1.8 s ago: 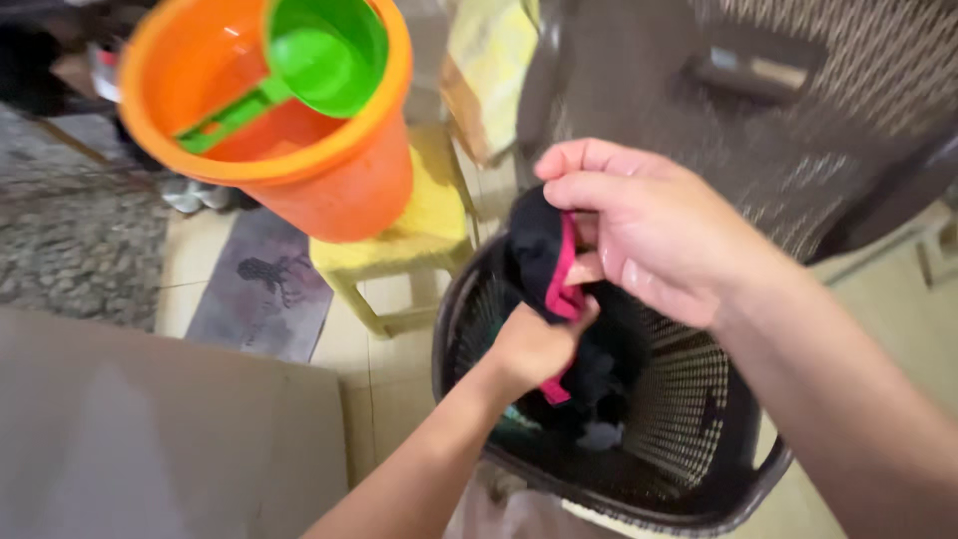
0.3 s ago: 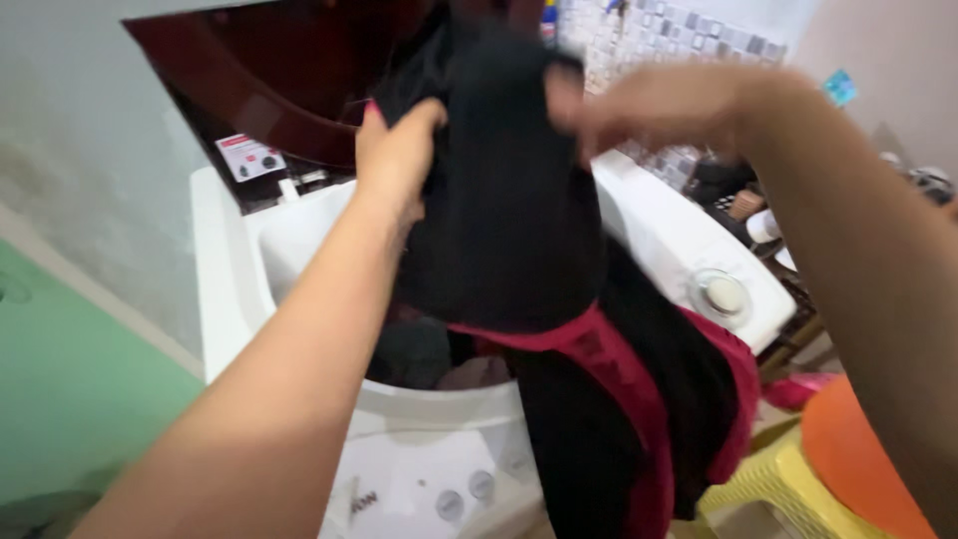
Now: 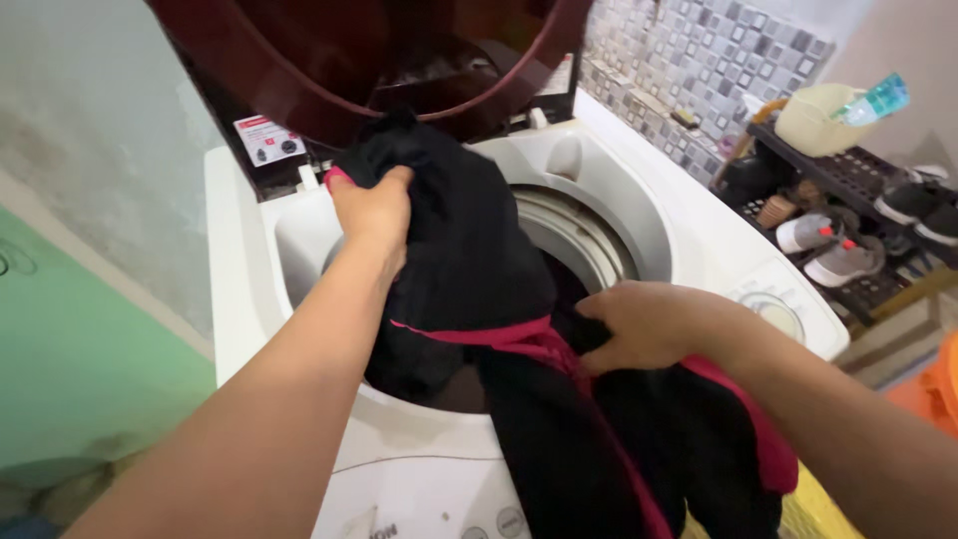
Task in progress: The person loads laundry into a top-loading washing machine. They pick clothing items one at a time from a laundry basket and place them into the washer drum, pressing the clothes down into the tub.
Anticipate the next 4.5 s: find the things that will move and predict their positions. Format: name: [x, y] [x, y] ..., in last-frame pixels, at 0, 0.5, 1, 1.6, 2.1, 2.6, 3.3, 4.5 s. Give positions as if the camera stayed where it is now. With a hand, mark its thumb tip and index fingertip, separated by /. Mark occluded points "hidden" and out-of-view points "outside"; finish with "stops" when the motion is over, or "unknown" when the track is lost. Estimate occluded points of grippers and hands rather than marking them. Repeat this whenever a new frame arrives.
black garment with pink trim: [516, 329] [485, 261] [471, 283] [471, 286] [470, 283] [467, 281] [474, 289] [466, 284]
left hand: [405, 159]/[338, 159] [440, 201]/[410, 183] [471, 237]/[455, 239] [451, 254]/[434, 250] [443, 239]/[429, 240] [449, 237]/[433, 238] [439, 268]/[424, 271] [401, 246]/[418, 279]
right hand: [587, 371]/[589, 323] [519, 233]/[514, 181] [465, 253]/[463, 252] [456, 227]/[450, 236] [464, 229]/[454, 239] [453, 218]/[453, 232] [457, 215]/[449, 237] [454, 231]/[448, 222]

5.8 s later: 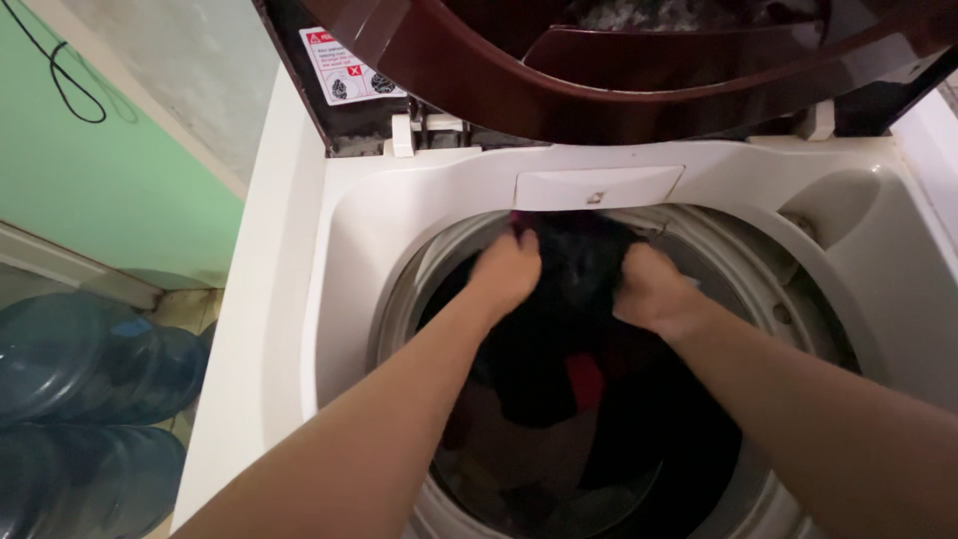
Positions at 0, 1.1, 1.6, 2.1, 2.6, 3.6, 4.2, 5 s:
black garment with pink trim: [572, 314] [562, 314] [576, 315] [580, 326] [584, 318] [580, 324] [562, 324] [560, 347]
left hand: [530, 233]/[518, 223] [545, 318]/[538, 298] [603, 257]/[552, 248] [568, 278]/[566, 248] [546, 280]/[541, 259] [582, 243]/[585, 238] [575, 269]/[530, 267] [583, 314]/[544, 252]
right hand: [597, 245]/[574, 240] [589, 251]/[572, 237] [601, 258]/[577, 250] [600, 247]/[575, 253] [627, 221]/[587, 227] [591, 227]/[572, 235] [595, 225]/[573, 239] [569, 254]/[564, 260]

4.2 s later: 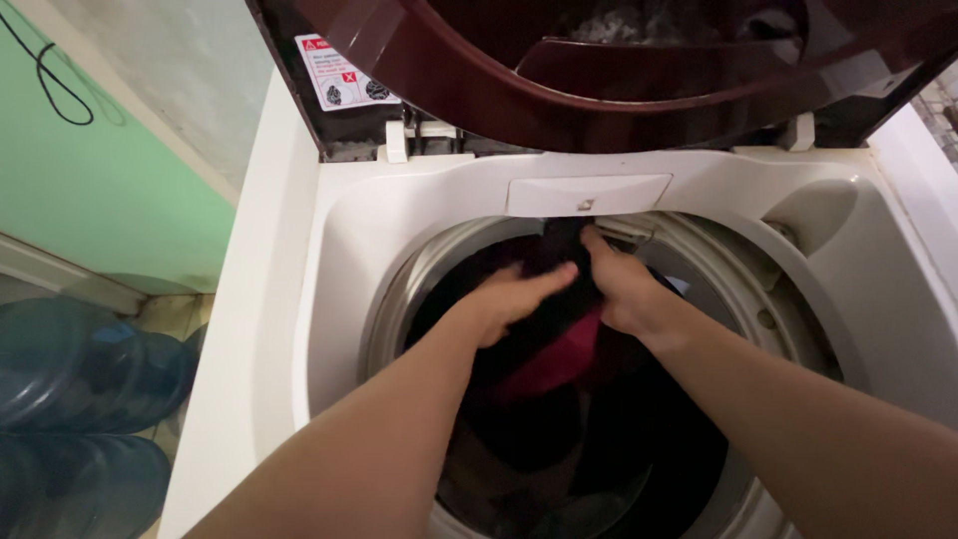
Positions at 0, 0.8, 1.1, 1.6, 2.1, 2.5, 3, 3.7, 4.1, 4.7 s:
black garment with pink trim: [554, 329] [551, 352] [553, 350] [558, 343] [562, 360] [565, 353] [561, 338] [569, 337] [564, 330] [553, 332]
left hand: [565, 275]/[521, 273] [573, 320]/[535, 258] [556, 310]/[542, 299] [529, 251]/[533, 244] [636, 240]/[631, 240] [563, 265]/[540, 277] [573, 279]/[547, 215] [566, 261]/[576, 222] [555, 251]/[525, 233] [527, 244]/[521, 239]
right hand: [585, 231]/[563, 245] [559, 261]/[555, 266] [585, 255]/[574, 269] [592, 267]/[575, 257] [586, 300]/[576, 286] [581, 297]/[567, 309] [573, 266]/[568, 256] [571, 230]/[571, 232] [586, 248]/[574, 247] [565, 235]/[547, 232]

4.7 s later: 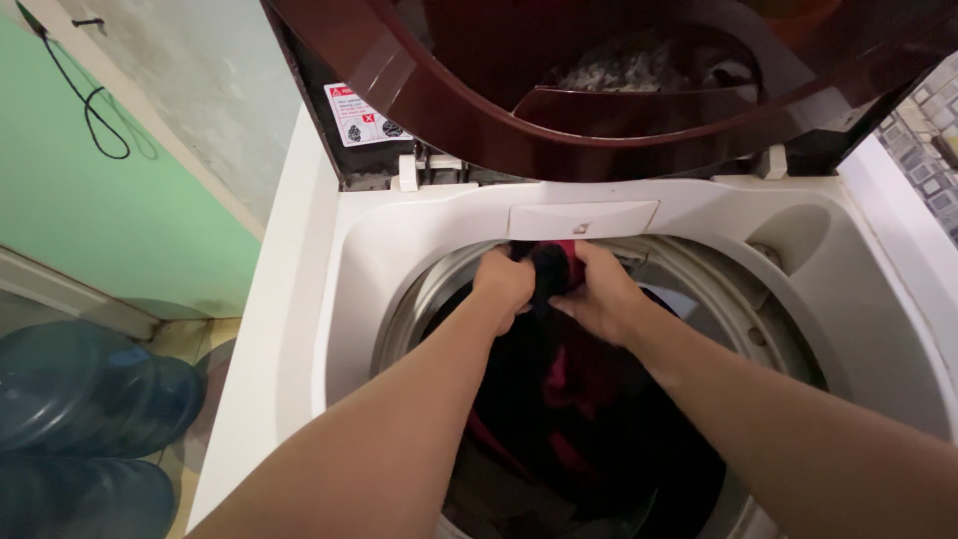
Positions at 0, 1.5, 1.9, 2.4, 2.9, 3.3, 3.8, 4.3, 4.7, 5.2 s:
black garment with pink trim: [557, 344] [575, 343] [571, 330] [570, 353] [609, 354] [649, 315] [647, 376] [701, 412] [734, 352] [620, 338]
left hand: [531, 261]/[525, 257] [545, 278]/[551, 281] [546, 401]/[551, 371] [501, 251]/[508, 236] [631, 231]/[645, 163] [536, 368]/[519, 374] [577, 310]/[601, 304] [680, 315]/[672, 312] [646, 441]/[571, 290] [540, 401]/[546, 387]
right hand: [566, 252]/[549, 250] [596, 284]/[577, 292] [597, 253]/[567, 255] [667, 368]/[663, 337] [631, 420]/[618, 351] [741, 316]/[698, 250] [853, 388]/[792, 289] [802, 288]/[699, 293] [898, 198]/[802, 209] [730, 283]/[665, 264]

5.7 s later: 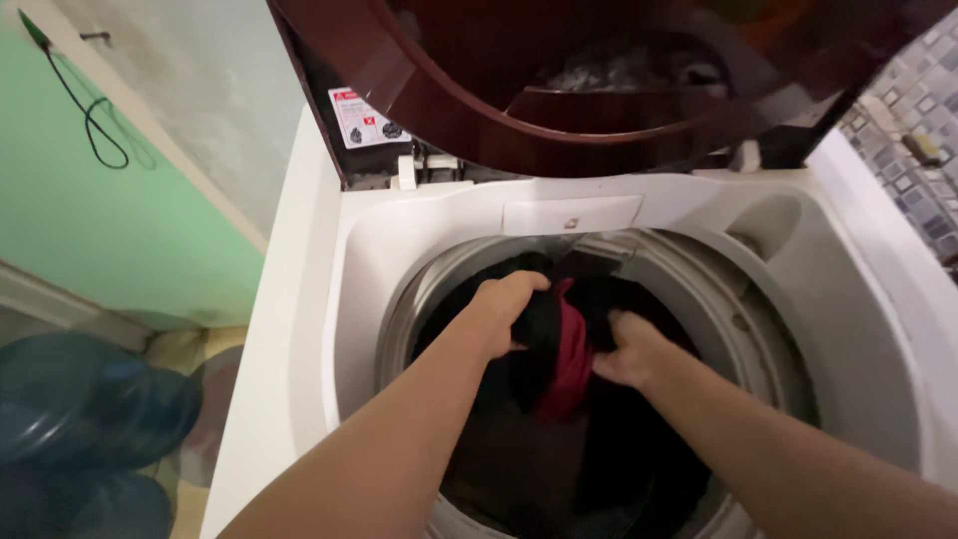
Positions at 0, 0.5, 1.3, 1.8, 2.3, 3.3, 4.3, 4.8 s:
black garment with pink trim: [560, 344] [546, 307] [547, 298] [558, 293] [546, 297] [555, 306] stops
left hand: [543, 280]/[535, 290] [525, 291]/[505, 297] [525, 250]/[513, 272] [561, 292]/[539, 258] [542, 291]/[523, 275] [534, 265]/[526, 270] [543, 286]/[520, 279] [508, 249]/[516, 263]
right hand: [594, 304]/[565, 303] [559, 269]/[561, 271] [564, 268]/[545, 251] [575, 250]/[556, 266] [564, 238]/[544, 239] [580, 307]/[581, 274] [563, 237]/[552, 235] [590, 267]/[578, 307]

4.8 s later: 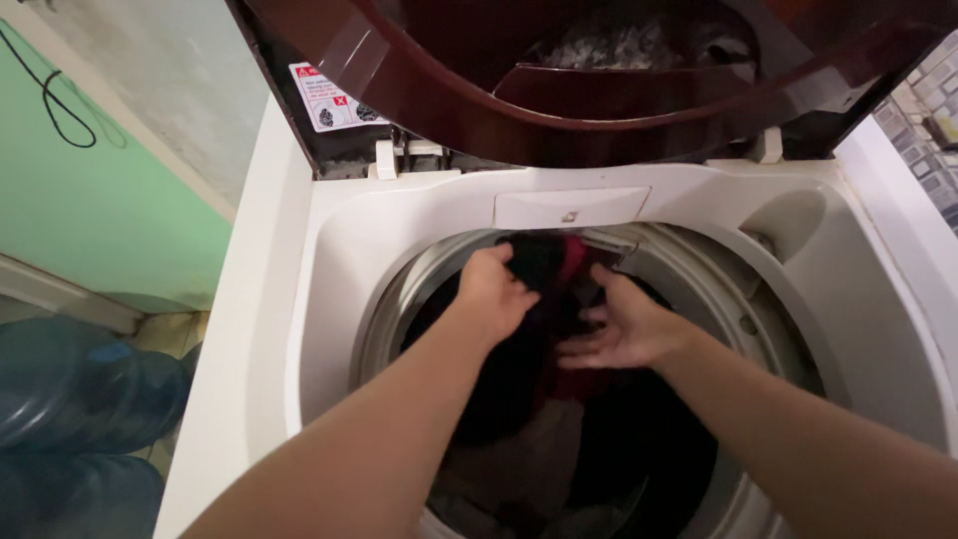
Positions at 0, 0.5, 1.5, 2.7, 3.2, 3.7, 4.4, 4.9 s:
black garment with pink trim: [551, 307] [551, 293] [556, 313] [578, 323] [555, 313] [570, 317] [572, 336] [655, 336]
left hand: [508, 245]/[516, 258] [523, 278]/[505, 284] [563, 280]/[548, 266] [527, 279]/[539, 276] [550, 349]/[549, 337] [570, 258]/[555, 271] [551, 255]/[536, 265] [556, 324]/[561, 281]
right hand: [595, 268]/[581, 308] [560, 245]/[545, 236] [608, 246]/[606, 250] [634, 290]/[587, 282] [564, 266]/[546, 271] [599, 268]/[563, 278] [587, 251]/[565, 257] [676, 227]/[654, 216]

